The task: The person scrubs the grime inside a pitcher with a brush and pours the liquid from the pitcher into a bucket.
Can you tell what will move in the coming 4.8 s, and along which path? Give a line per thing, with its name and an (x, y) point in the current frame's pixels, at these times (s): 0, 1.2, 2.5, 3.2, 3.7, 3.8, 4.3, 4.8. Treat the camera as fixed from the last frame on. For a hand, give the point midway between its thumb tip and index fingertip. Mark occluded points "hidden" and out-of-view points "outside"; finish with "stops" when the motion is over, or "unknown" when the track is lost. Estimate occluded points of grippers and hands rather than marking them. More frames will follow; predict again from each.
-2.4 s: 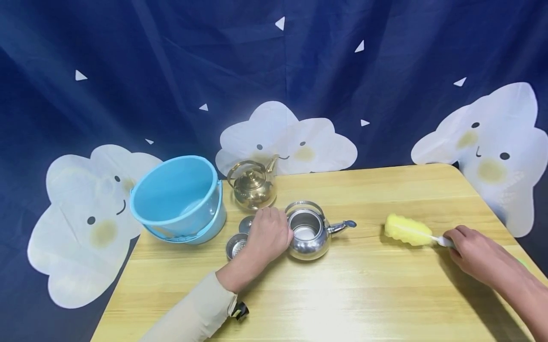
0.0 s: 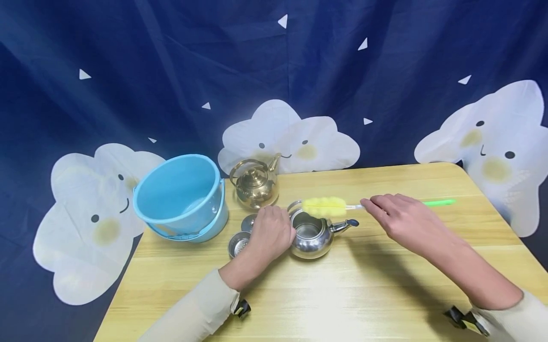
yellow sponge brush with green handle: (341, 207) (325, 218) (319, 223) (319, 218) (318, 218) (316, 218) (318, 215) (321, 215)
right hand: (371, 203) (350, 201) (345, 226) (344, 219) (335, 230) (336, 231) (343, 210) (342, 203)

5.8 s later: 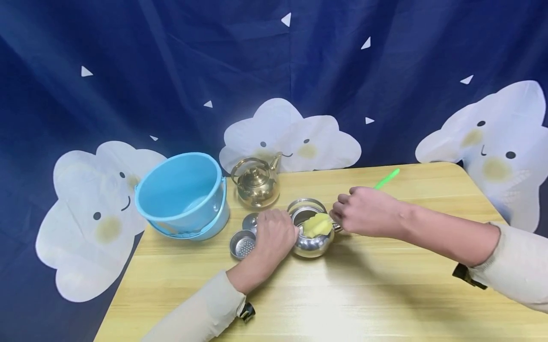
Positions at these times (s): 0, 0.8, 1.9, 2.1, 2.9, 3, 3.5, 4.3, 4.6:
yellow sponge brush with green handle: (326, 222) (325, 217) (338, 202) (344, 196) (365, 192) (367, 193) (375, 199) (381, 205) (382, 208)
right hand: (345, 211) (345, 206) (359, 193) (367, 189) (386, 193) (388, 194) (397, 201) (402, 210) (402, 215)

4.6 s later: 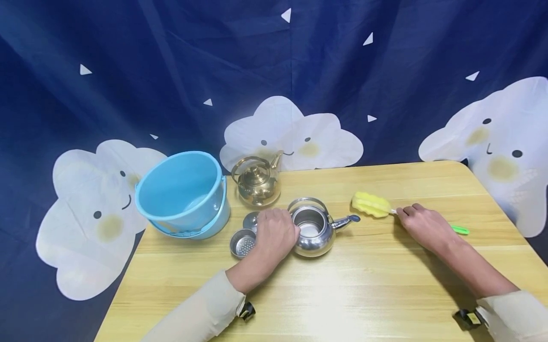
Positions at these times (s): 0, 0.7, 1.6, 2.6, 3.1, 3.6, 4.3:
right hand: (404, 215) (402, 220) (379, 215) (346, 224) (340, 224) stops

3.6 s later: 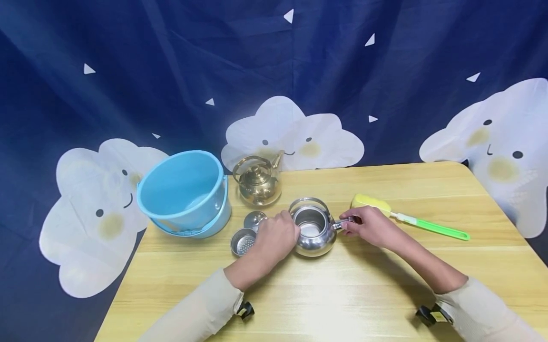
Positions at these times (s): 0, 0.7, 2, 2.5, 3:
silver metal teapot (pitcher): (313, 232) (315, 232) (290, 186) (269, 170) (239, 156)
left hand: (288, 227) (291, 230) (264, 171) (244, 159) (208, 146)
right hand: (341, 224) (340, 223) (321, 175) (300, 155) (267, 136)

